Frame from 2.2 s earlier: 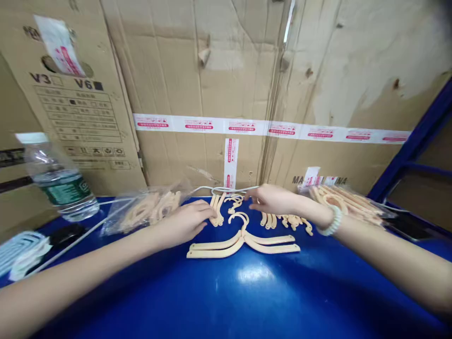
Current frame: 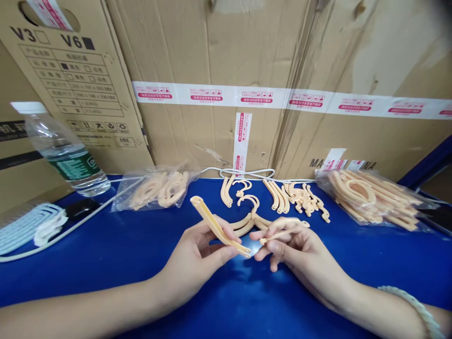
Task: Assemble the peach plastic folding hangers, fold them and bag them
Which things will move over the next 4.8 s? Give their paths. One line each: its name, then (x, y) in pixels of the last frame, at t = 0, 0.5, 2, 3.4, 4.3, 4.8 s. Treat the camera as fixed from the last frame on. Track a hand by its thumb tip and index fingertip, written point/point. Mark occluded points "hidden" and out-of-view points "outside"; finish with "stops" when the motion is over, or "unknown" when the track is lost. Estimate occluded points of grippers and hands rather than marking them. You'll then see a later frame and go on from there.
peach plastic hanger arm: (218, 229) (208, 240) (214, 252) (211, 233) stops
peach plastic hanger hook: (282, 232) (273, 229) (273, 235) (251, 218) (242, 219) (234, 227)
peach plastic hanger arm: (273, 194) (273, 194) (273, 194) (274, 194) (255, 207) (267, 210)
left hand: (238, 247)/(232, 243) (240, 252)/(233, 257) (248, 266)/(237, 268) (248, 260)/(247, 251) (247, 255)/(244, 248) (249, 260)/(246, 256)
right hand: (265, 241)/(267, 240) (263, 248)/(259, 253) (257, 253)/(260, 259) (275, 206)/(267, 203) (275, 208)/(269, 200) (258, 245)/(253, 229)

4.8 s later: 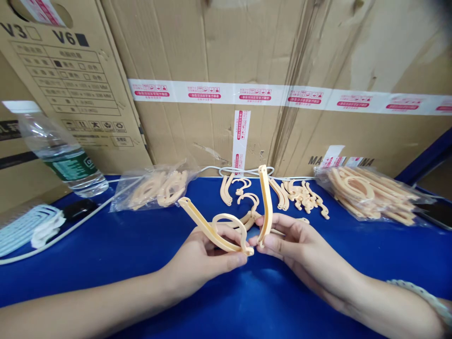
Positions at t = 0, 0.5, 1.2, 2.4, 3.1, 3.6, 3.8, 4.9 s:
peach plastic hanger arm: (210, 233) (211, 237) (216, 231) (226, 244) (225, 245) (226, 244) (226, 244) (226, 239)
peach plastic hanger hook: (234, 224) (236, 246) (247, 222) (254, 211) (252, 207) stops
peach plastic hanger arm: (268, 207) (266, 222) (280, 227) (284, 243) stops
left hand: (250, 257)/(248, 253) (251, 268)/(248, 262) (250, 264)/(242, 255) (211, 241)/(206, 245) (213, 243)/(204, 247) (211, 246)/(199, 253) (210, 248)/(199, 255) (212, 239)/(195, 247)
right hand: (260, 242)/(254, 226) (255, 253)/(254, 244) (257, 268)/(263, 254) (313, 244)/(313, 240) (312, 247)/(314, 238) (312, 247)/(314, 239) (312, 247)/(314, 239) (311, 243)/(315, 231)

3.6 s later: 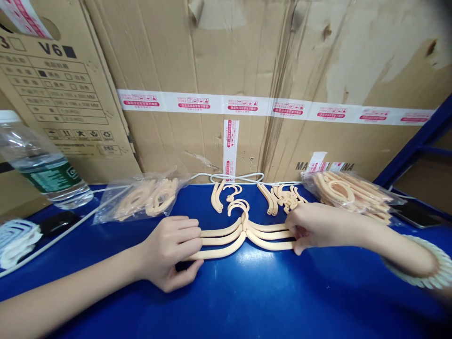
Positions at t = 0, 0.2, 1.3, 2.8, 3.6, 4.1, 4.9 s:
left hand: (199, 256)/(186, 264) (198, 258)/(187, 266) (201, 249)/(182, 258) (196, 220)/(190, 228) (196, 221)/(196, 227) (197, 222)/(196, 228) (205, 207)/(216, 206)
right hand: (298, 252)/(301, 244) (298, 251)/(301, 244) (298, 248)/(301, 236) (314, 242)/(331, 246) (316, 240)/(332, 247) (317, 240)/(331, 246) (240, 193)/(232, 198)

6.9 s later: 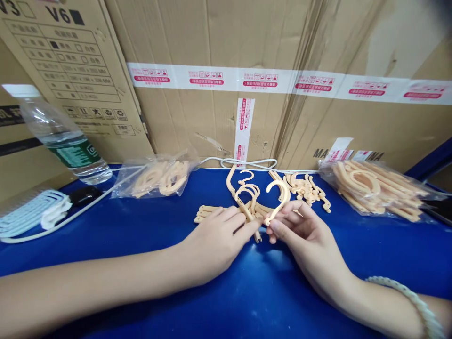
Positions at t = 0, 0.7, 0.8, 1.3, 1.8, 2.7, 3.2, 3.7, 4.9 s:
peach plastic hanger arm: (247, 215) (241, 195) (242, 195) (259, 197) (227, 214) (222, 237) (221, 229) (219, 219) (212, 219)
peach plastic hanger hook: (280, 196) (278, 196) (278, 196) (286, 206) (278, 211) (276, 222) (272, 231) (281, 229) (237, 224)
peach plastic hanger arm: (278, 181) (278, 181) (278, 181) (278, 181) (278, 181) (278, 181) (278, 181) (278, 181) (262, 190)
left hand: (247, 237)/(261, 225) (230, 201)/(242, 198) (228, 197)/(241, 197) (237, 200)/(234, 196) (252, 234)/(244, 225) (253, 252)/(238, 248) (260, 253)/(249, 244) (252, 244)/(253, 234) (253, 237)/(239, 222)
right hand: (273, 221)/(284, 218) (271, 220)/(283, 217) (271, 220)/(282, 216) (270, 222)/(280, 215) (263, 232)/(261, 236) (259, 241)/(267, 244) (255, 251)/(265, 255) (283, 197)/(275, 197) (263, 222)/(259, 208)

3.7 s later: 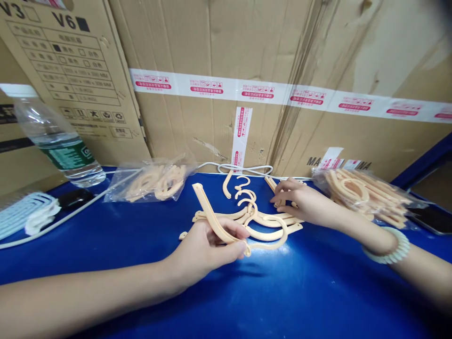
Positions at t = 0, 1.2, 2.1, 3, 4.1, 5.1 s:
peach plastic hanger arm: (184, 236) (184, 236) (184, 236) (184, 236) (184, 236) (233, 227)
peach plastic hanger arm: (215, 225) (209, 224) (212, 219) (216, 217) (221, 249) (232, 234)
peach plastic hanger hook: (277, 235) (234, 230) (233, 228) (249, 210) (244, 215) (260, 204)
peach plastic hanger arm: (274, 187) (259, 196) (271, 212) (290, 229) (277, 245) (279, 238)
left hand: (249, 251)/(249, 240) (249, 243)/(235, 228) (251, 249)/(241, 242) (248, 246)/(237, 241) (205, 244)/(203, 252) (229, 235)/(236, 222)
right hand: (278, 203)/(271, 203) (259, 228)/(255, 214) (252, 242)/(249, 245) (253, 256)/(265, 244) (292, 242)/(287, 240) (283, 239)/(275, 213)

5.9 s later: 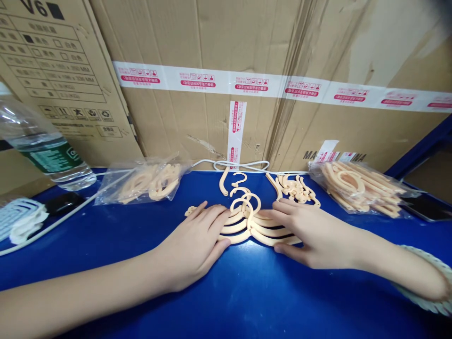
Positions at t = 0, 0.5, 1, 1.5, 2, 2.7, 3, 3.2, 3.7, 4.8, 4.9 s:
peach plastic hanger arm: (229, 230) (228, 231) (227, 227) (215, 225) (215, 225) (215, 225) (215, 225) (215, 225) hidden hidden hidden
peach plastic hanger arm: (230, 239) (229, 239) (227, 234) (224, 235) (215, 236) (215, 236) (215, 236) (215, 236) (215, 236) hidden hidden
peach plastic hanger arm: (222, 182) (222, 182) (222, 182) (222, 182) (222, 182) (224, 177) (223, 178) (216, 178) (236, 194) (199, 230) (197, 231)
peach plastic hanger hook: (239, 178) (239, 178) (239, 178) (239, 178) (239, 178) (236, 178) (240, 173) (244, 165) (268, 205) (261, 218) (260, 213)
left hand: (229, 238)/(237, 217) (227, 238)/(237, 216) (226, 233)/(234, 216) (229, 237)/(234, 214) (218, 215)/(229, 202) (214, 192)/(228, 194) (220, 191)/(226, 196) (219, 189)/(220, 194) (233, 218)/(237, 223) (234, 239)/(225, 246) (234, 238)/(226, 247)
right hand: (278, 243)/(261, 222) (282, 245)/(266, 204) (290, 234)/(280, 217) (296, 239)/(279, 208) (292, 197)/(306, 199) (241, 180)/(233, 183) (247, 180)/(243, 182) (254, 168)/(252, 169) (271, 213)/(263, 205) (249, 244)/(250, 244) (249, 242)/(247, 239)

